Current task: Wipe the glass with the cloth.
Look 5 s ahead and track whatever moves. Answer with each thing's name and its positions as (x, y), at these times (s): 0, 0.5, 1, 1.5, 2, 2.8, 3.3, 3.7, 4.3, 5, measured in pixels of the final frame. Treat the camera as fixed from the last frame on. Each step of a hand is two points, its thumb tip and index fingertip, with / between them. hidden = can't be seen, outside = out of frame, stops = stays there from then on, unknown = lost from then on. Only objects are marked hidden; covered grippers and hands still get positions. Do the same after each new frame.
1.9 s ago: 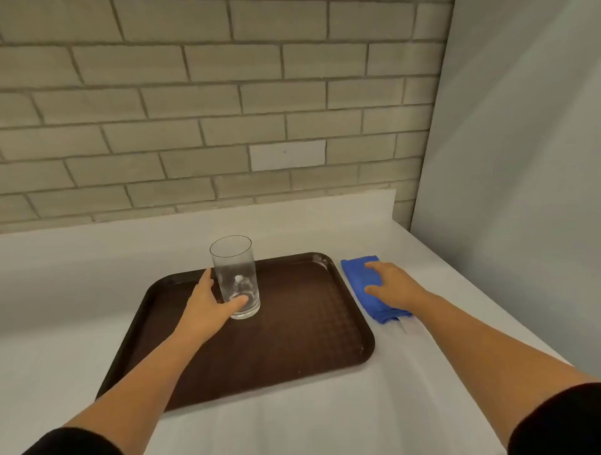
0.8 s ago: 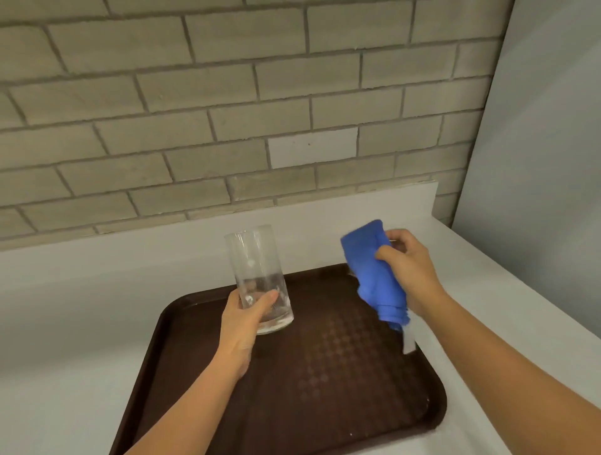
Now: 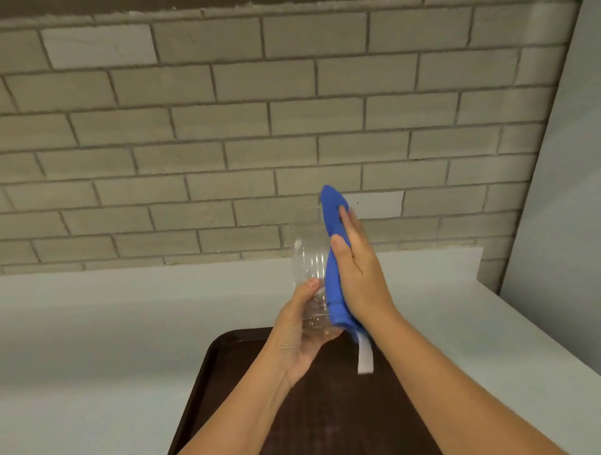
clear drinking glass: (314, 266) (309, 262) (330, 255) (309, 245) (271, 257) (278, 259) (319, 253) (282, 249) (258, 246) (293, 255)
blue cloth: (335, 265) (331, 255) (348, 317) (324, 300) (288, 255) (303, 262) (329, 301) (295, 295) (282, 286) (318, 304)
left hand: (331, 280)/(344, 284) (318, 275)/(342, 268) (335, 276)/(350, 270) (307, 240)/(293, 225) (286, 270)/(294, 255) (282, 278)/(296, 271) (317, 256)/(288, 224) (303, 265)/(268, 239) (269, 256)/(287, 254) (299, 288)/(310, 252)
right hand: (332, 234)/(337, 202) (325, 222)/(328, 192) (361, 275)/(339, 264) (339, 258)/(325, 244) (269, 232)/(275, 189) (304, 226)/(313, 195) (343, 258)/(322, 254) (302, 255)/(306, 224) (280, 246)/(291, 215) (323, 250)/(297, 248)

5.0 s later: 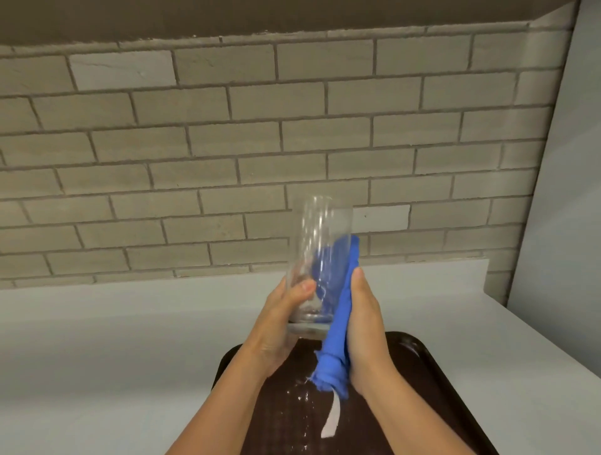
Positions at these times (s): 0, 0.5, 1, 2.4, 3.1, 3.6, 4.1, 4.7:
clear drinking glass: (317, 267) (336, 250) (297, 248) (295, 248) (320, 248) (303, 248) (297, 252) (322, 257)
blue cloth: (339, 315) (346, 313) (325, 240) (322, 247) (334, 306) (331, 237) (319, 270) (343, 292)
left hand: (327, 299)/(331, 264) (343, 266)/(314, 235) (305, 257)/(334, 251) (301, 255)/(323, 239) (330, 254)/(307, 236) (316, 250)/(338, 249) (301, 251)/(334, 251) (327, 258)/(335, 258)
right hand: (344, 263)/(316, 261) (359, 264)/(354, 236) (309, 208)/(324, 158) (322, 205)/(323, 178) (345, 258)/(345, 227) (324, 199)/(335, 158) (301, 245)/(321, 195) (353, 242)/(326, 240)

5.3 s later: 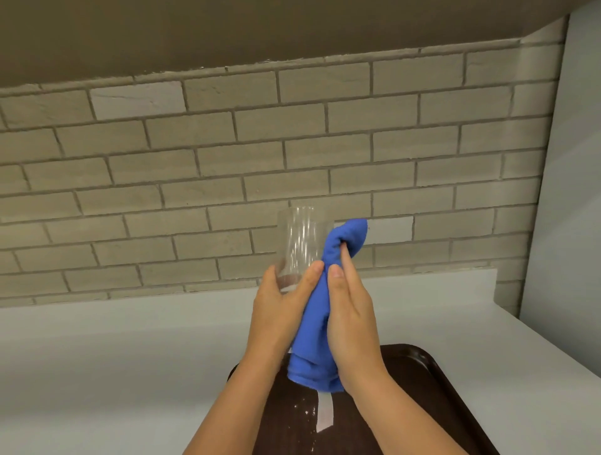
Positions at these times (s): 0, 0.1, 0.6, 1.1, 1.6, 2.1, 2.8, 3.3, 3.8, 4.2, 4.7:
clear drinking glass: (300, 270) (292, 273) (290, 266) (291, 269) (282, 265) (289, 273) (329, 246) (300, 253) (314, 257) (315, 302) (293, 335)
blue cloth: (319, 308) (309, 310) (319, 282) (310, 255) (304, 330) (307, 326) (337, 317) (332, 265) (336, 307) (417, 330) (404, 397)
left hand: (324, 263)/(299, 252) (314, 265)/(314, 265) (298, 258)/(322, 253) (296, 259)/(322, 257) (284, 252)/(318, 260) (299, 268)/(321, 271) (323, 239)/(295, 221) (319, 264)/(324, 248) (341, 268)/(319, 251) (338, 305)/(305, 285) (322, 352)/(283, 319)
right hand: (329, 266)/(334, 235) (316, 274)/(328, 237) (315, 239)/(314, 212) (301, 221)/(308, 184) (285, 304)/(299, 260) (298, 290)/(305, 246) (356, 268)/(325, 265) (330, 227)/(338, 183) (346, 249)/(319, 266) (428, 278)/(400, 291) (400, 347)/(382, 361)

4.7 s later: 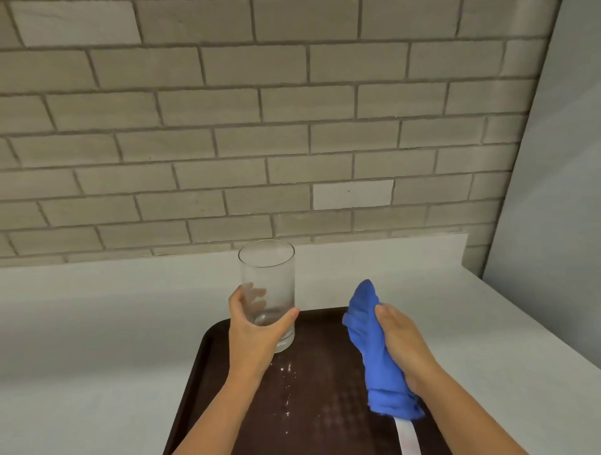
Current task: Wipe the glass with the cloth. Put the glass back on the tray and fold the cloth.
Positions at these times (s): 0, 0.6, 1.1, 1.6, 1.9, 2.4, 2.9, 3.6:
clear drinking glass: (269, 296) (314, 333) (319, 328) stops
blue cloth: (377, 352) (389, 341) (395, 329) (409, 305) (426, 289) (513, 329) (525, 397) (468, 373)
left hand: (299, 312)/(258, 280) (341, 355)/(304, 316) (369, 326)/(328, 274) (417, 251)/(419, 254) (443, 242)/(447, 241) (512, 275)/(513, 273) (481, 333)/(478, 335) (424, 310)/(423, 314)
right hand: (376, 306)/(358, 319) (394, 300)/(379, 310) (400, 287)/(385, 293) (416, 282)/(411, 256) (456, 251)/(447, 233) (536, 275)/(537, 265) (513, 331)/(503, 323) (455, 318)/(450, 312)

